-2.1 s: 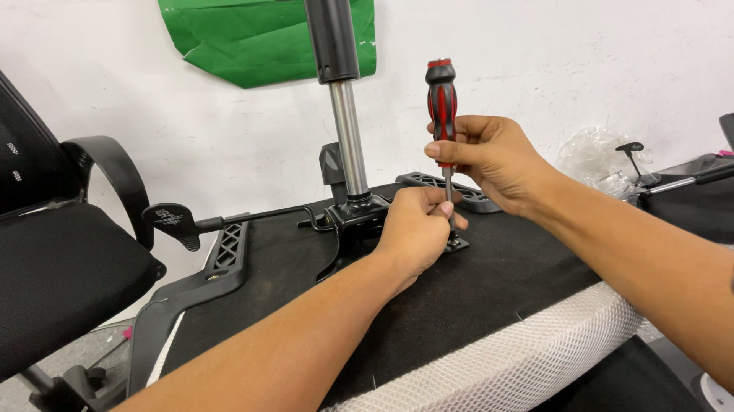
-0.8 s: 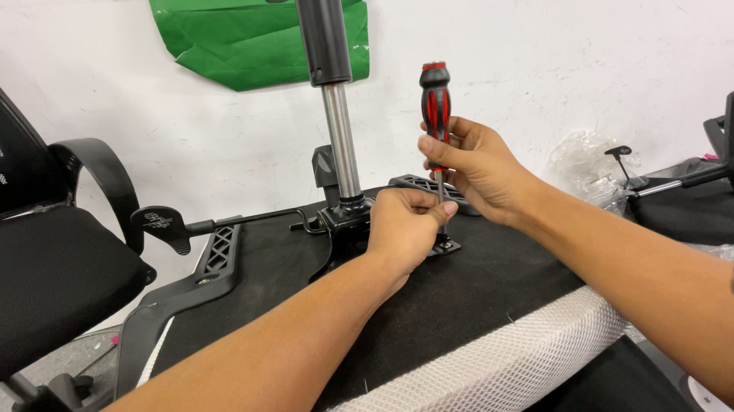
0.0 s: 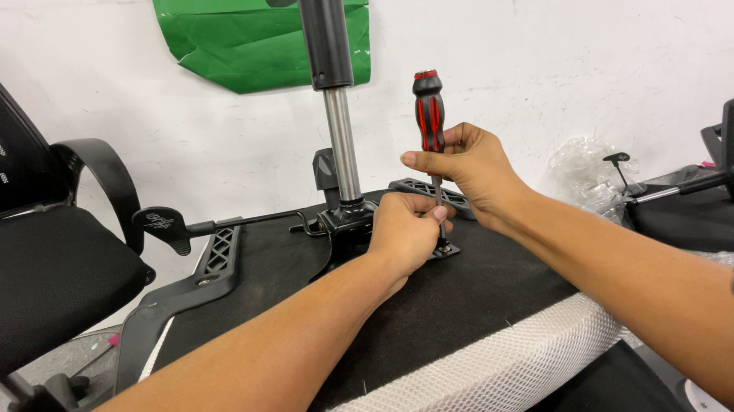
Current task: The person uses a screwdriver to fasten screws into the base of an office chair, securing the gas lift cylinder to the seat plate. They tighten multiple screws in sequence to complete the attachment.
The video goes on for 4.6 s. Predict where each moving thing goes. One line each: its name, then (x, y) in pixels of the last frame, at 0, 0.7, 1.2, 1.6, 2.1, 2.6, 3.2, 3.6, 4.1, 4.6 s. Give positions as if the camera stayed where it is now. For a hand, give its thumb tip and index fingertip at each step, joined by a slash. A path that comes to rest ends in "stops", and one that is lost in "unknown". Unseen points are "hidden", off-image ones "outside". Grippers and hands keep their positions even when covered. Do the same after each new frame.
red and black screwdriver: (432, 137) (415, 142) (432, 137) (437, 144) (433, 138) (445, 141) (444, 138) (446, 145) (445, 143) (468, 140)
right hand: (410, 156)/(432, 143) (414, 146)/(407, 142) (410, 156)/(436, 145) (434, 129)/(419, 127) (414, 147)/(435, 146) (443, 119)/(419, 121) (417, 143)/(436, 134) (452, 89)/(424, 104) (424, 98)/(427, 117) (454, 81)/(465, 107)

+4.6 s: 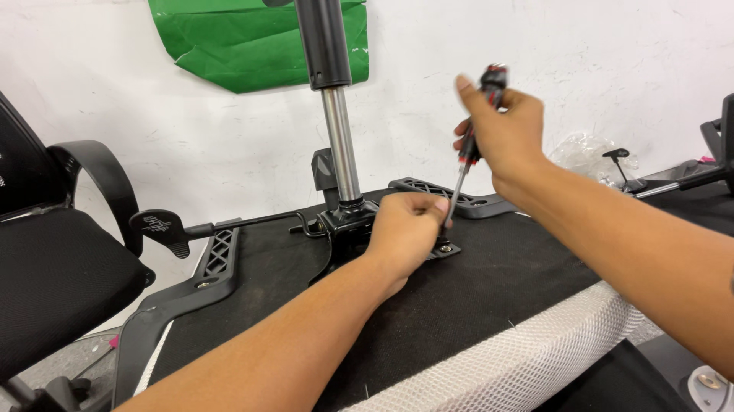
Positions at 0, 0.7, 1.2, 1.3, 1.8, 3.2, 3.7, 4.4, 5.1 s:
red and black screwdriver: (474, 140) (444, 181) (425, 200) (423, 204) (417, 206) (398, 208) (396, 165) (394, 168) (427, 195)
brass screw: hidden (375, 212) (320, 206) (313, 196) (274, 173) hidden hidden hidden (385, 195)
left hand: (445, 199)/(453, 211) (350, 189)/(372, 186) (311, 192)/(315, 176) (310, 186)/(307, 170) (273, 170)/(263, 159) (327, 133)/(335, 139) (354, 145)/(357, 149) (368, 142)/(370, 151) (357, 140)/(363, 144)
right hand: (460, 81)/(471, 107) (421, 154)/(428, 158) (397, 177)/(406, 177) (394, 178)/(400, 178) (392, 179)/(391, 181) (362, 179)/(367, 186) (351, 144)/(367, 147) (353, 149)/(366, 153) (389, 190)/(392, 192)

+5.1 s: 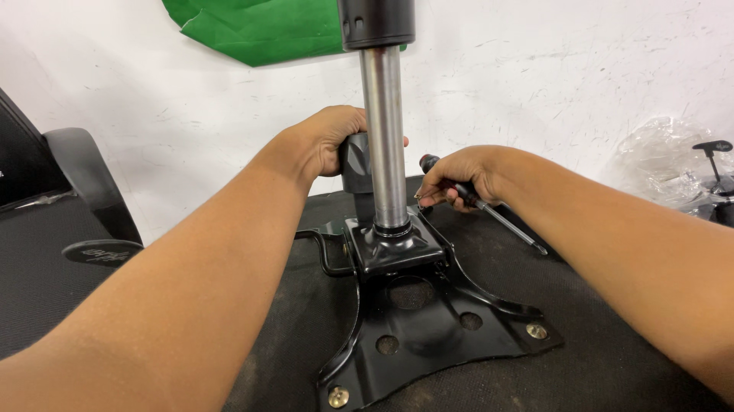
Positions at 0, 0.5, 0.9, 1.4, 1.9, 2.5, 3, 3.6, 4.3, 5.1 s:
red and black screwdriver: (473, 199) (469, 201) (468, 201) (470, 206) (470, 204) (467, 208) (476, 193) (439, 104) (429, 111) (421, 117)
right hand: (424, 190)/(428, 193) (423, 196)/(428, 195) (422, 196)/(429, 197) (420, 198)/(431, 204) (421, 198)/(427, 202) (418, 203)/(430, 205) (427, 169)/(431, 177) (433, 78)/(454, 26) (422, 85)/(436, 37) (413, 87)/(421, 50)

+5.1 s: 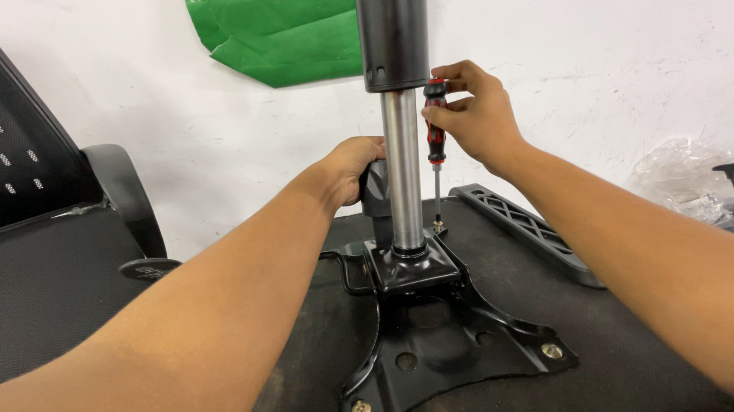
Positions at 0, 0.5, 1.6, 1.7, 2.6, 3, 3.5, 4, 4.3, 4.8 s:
red and black screwdriver: (436, 140) (435, 140) (432, 148) (433, 146) (422, 148) (422, 151) (441, 147) (437, 145) stops
left hand: (397, 150)/(406, 146) (399, 154)/(407, 154) (406, 160)/(410, 163) (403, 155)/(404, 160) (364, 150)/(378, 147) (326, 171)/(340, 162) (381, 179)/(383, 181) (242, 187)/(247, 204) (262, 192)/(262, 204) (309, 194)/(303, 213)
right hand: (429, 112)/(437, 77) (429, 110)/(432, 81) (423, 116)/(431, 91) (421, 114)/(433, 92) (415, 121)/(418, 92) (411, 127)/(417, 99) (432, 109)/(444, 86) (435, 113)/(444, 82) (423, 115)/(439, 85) (422, 114)/(437, 83)

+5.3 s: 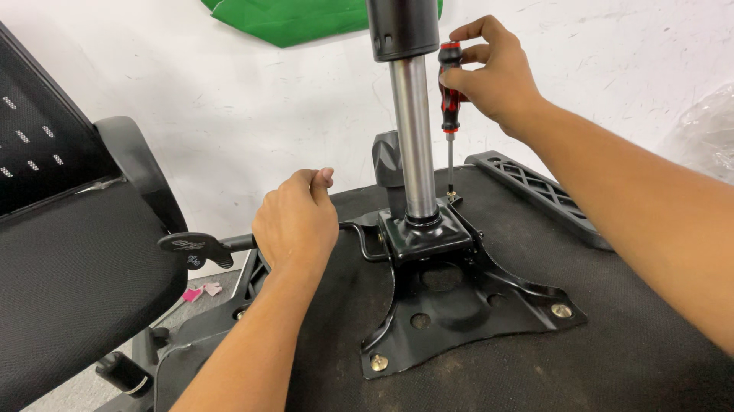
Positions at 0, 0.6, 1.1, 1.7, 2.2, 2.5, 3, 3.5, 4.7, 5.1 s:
left hand: (322, 170)/(320, 192) (322, 169)/(323, 193) (320, 170)/(322, 196) (325, 163)/(325, 183) (301, 161)/(304, 180) (322, 159)/(321, 177) (319, 166)/(323, 174) (267, 178)/(264, 190) (289, 172)/(302, 191) (298, 174)/(310, 192)

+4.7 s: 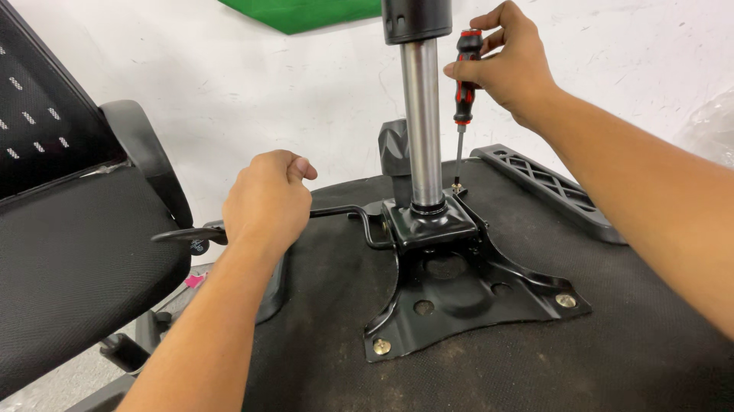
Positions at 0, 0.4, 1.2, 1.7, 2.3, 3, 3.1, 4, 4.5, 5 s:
red and black screwdriver: (464, 100) (459, 104) (457, 107) (458, 108) (459, 109) (458, 107) (461, 106) (457, 112) (462, 110) (462, 107)
left hand: (297, 163)/(309, 182) (305, 165)/(316, 184) (304, 167)/(317, 184) (310, 169)/(321, 184) (309, 163)/(319, 177) (310, 166)/(321, 180) (313, 173)/(323, 183) (356, 187)/(335, 205) (352, 188)/(331, 217) (349, 190)/(330, 211)
right hand: (454, 71)/(475, 32) (447, 75)/(464, 39) (447, 81)/(461, 40) (451, 75)/(460, 41) (457, 76)/(460, 44) (446, 80)/(458, 42) (446, 80)/(461, 41) (449, 79)/(454, 51) (458, 74)/(464, 43) (458, 72)/(465, 41)

